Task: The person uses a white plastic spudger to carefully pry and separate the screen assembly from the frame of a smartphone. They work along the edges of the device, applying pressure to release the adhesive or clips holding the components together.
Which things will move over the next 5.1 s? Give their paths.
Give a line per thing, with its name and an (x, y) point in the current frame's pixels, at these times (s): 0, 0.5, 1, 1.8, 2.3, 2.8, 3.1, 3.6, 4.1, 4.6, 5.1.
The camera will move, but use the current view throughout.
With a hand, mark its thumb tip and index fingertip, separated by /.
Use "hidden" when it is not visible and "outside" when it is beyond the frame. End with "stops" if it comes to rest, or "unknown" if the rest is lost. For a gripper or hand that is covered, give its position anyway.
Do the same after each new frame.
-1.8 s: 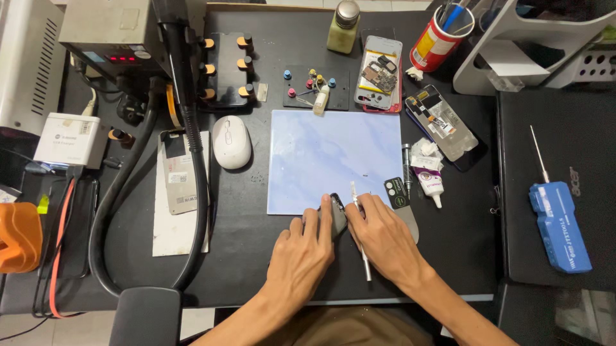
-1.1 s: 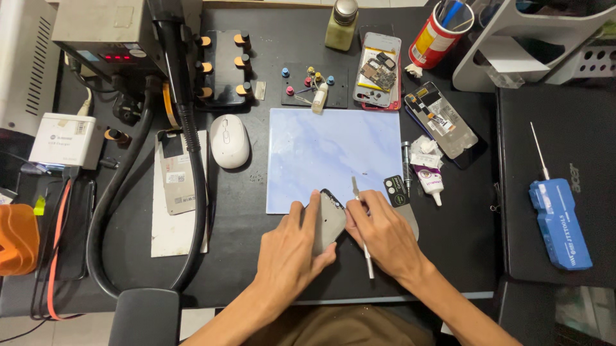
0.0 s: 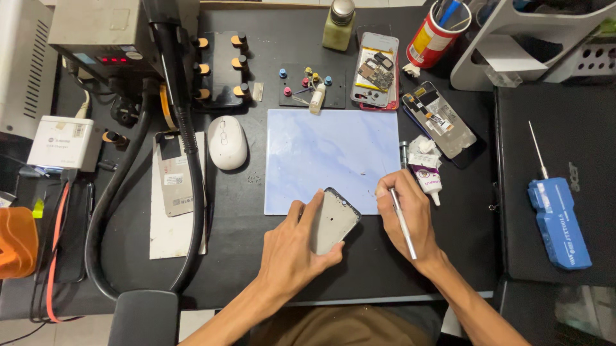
white-silver spudger with flat blade: (400, 213) (382, 206) (395, 230) (387, 264) (386, 261) (385, 259) (384, 257) (384, 259) (387, 261) (383, 254) (386, 260)
right hand: (380, 189)/(380, 193) (363, 195)/(363, 184) (376, 211)/(386, 197) (368, 252)/(372, 241) (366, 247)/(371, 239) (365, 246)/(369, 239) (364, 243)/(367, 236) (366, 247)/(372, 241) (367, 246)/(373, 240) (365, 240)/(368, 235) (366, 245)/(371, 238)

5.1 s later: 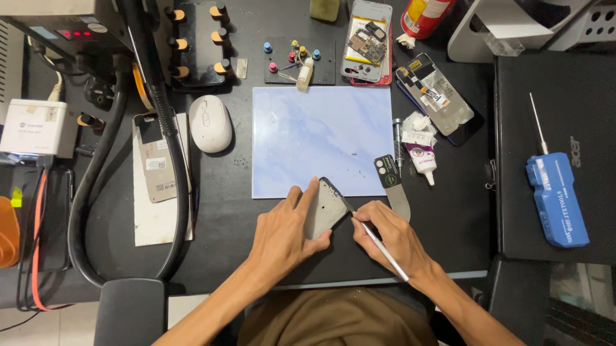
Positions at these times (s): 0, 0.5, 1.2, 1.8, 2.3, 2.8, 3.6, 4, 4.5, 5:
white-silver spudger with flat blade: (376, 241) (375, 238) (377, 236) (363, 195) (348, 199) (354, 201) (362, 195) (366, 193) (368, 191) (381, 184)
right hand: (357, 227)/(362, 219) (354, 222)/(357, 217) (357, 219)/(361, 213) (334, 191)/(337, 178) (331, 190)/(336, 184) (337, 193)/(343, 187) (340, 185)/(345, 184) (342, 183)/(345, 186) (346, 180)/(346, 189) (361, 165)/(369, 174)

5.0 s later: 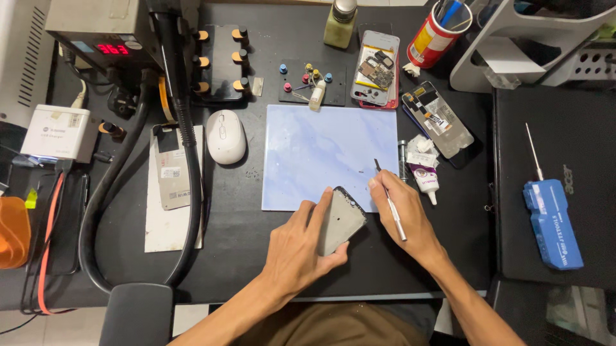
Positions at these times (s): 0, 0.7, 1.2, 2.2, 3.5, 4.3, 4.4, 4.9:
white-silver spudger with flat blade: (390, 201) (382, 217) (366, 220) (360, 215) (393, 197) (399, 203) (400, 212) (408, 214)
left hand: (342, 247)/(326, 189) (339, 243)/(322, 186) (324, 237)/(324, 192) (331, 245)/(324, 192) (338, 247)/(325, 193) (338, 249)/(323, 194) (338, 253)/(324, 198) (338, 256)/(326, 200)
right hand: (372, 182)/(378, 191) (359, 211)/(358, 197) (350, 213)/(355, 205) (350, 210)/(356, 204) (371, 189)/(365, 200) (381, 190)/(375, 179) (386, 193)/(379, 177) (383, 207)/(389, 199)

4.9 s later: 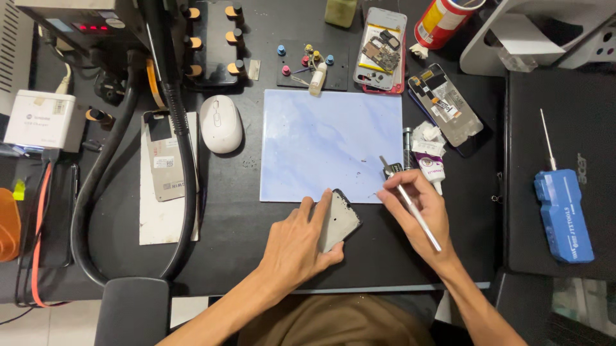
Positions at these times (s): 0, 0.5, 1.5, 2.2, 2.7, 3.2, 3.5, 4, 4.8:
white-silver spudger with flat blade: (410, 204) (376, 251) (383, 257) (379, 250) (378, 248) (378, 246) (375, 242) (376, 238) (378, 243)
right hand: (384, 197)/(390, 188) (355, 234)/(359, 223) (364, 246)/(365, 238) (358, 233)/(363, 223) (359, 233)/(364, 223) (359, 233)/(363, 223) (359, 232)/(362, 220) (357, 223)/(359, 215) (359, 228)/(365, 219)

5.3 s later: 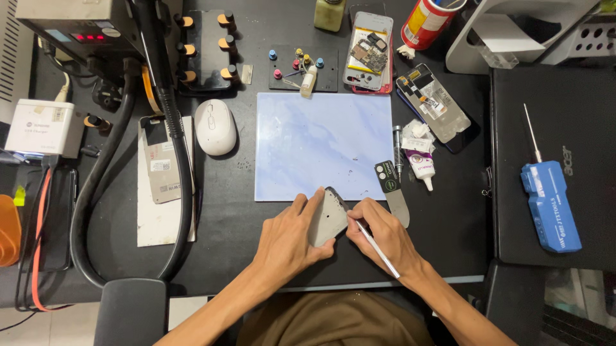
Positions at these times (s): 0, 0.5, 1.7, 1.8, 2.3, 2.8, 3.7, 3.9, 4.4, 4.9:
white-silver spudger with flat blade: (370, 239) (372, 243) (370, 240) (370, 240) (366, 234) (371, 239) (366, 230) (366, 227) (376, 206) (364, 195)
right hand: (352, 225)/(355, 215) (351, 229)/(357, 220) (351, 226)/(357, 219) (351, 226)/(357, 219) (349, 221)/(352, 212) (352, 223)/(356, 215) (348, 217)/(350, 209) (348, 216)/(350, 208) (352, 198)/(349, 188) (343, 193)/(344, 184)

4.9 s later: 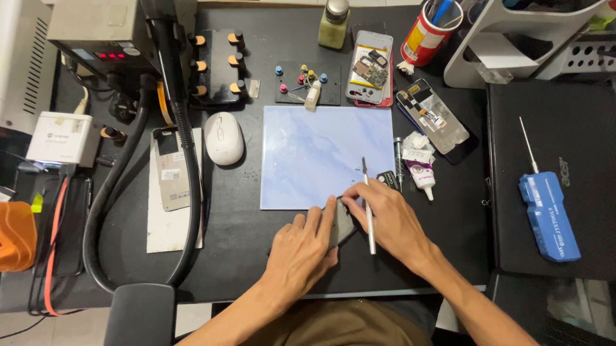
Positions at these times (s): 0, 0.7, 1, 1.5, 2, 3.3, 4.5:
grey smartphone frame with black edges: (338, 226) (334, 229) (341, 225) (345, 225) (323, 227) (331, 231) (333, 232)
white-silver spudger with flat blade: (369, 207) (361, 214) (369, 204) (384, 198) (370, 205) (387, 186) (403, 235)
left hand: (329, 254)/(327, 196) (314, 247)/(329, 200) (332, 256)/(334, 192) (350, 251)/(343, 188) (318, 234)/(338, 197) (330, 254)/(330, 198) (332, 258)/(328, 201)
right hand: (348, 205)/(350, 196) (346, 213)/(351, 203) (353, 207)/(358, 196) (363, 199)/(368, 191) (349, 208)/(360, 200) (363, 189)/(365, 177) (381, 224)/(383, 215)

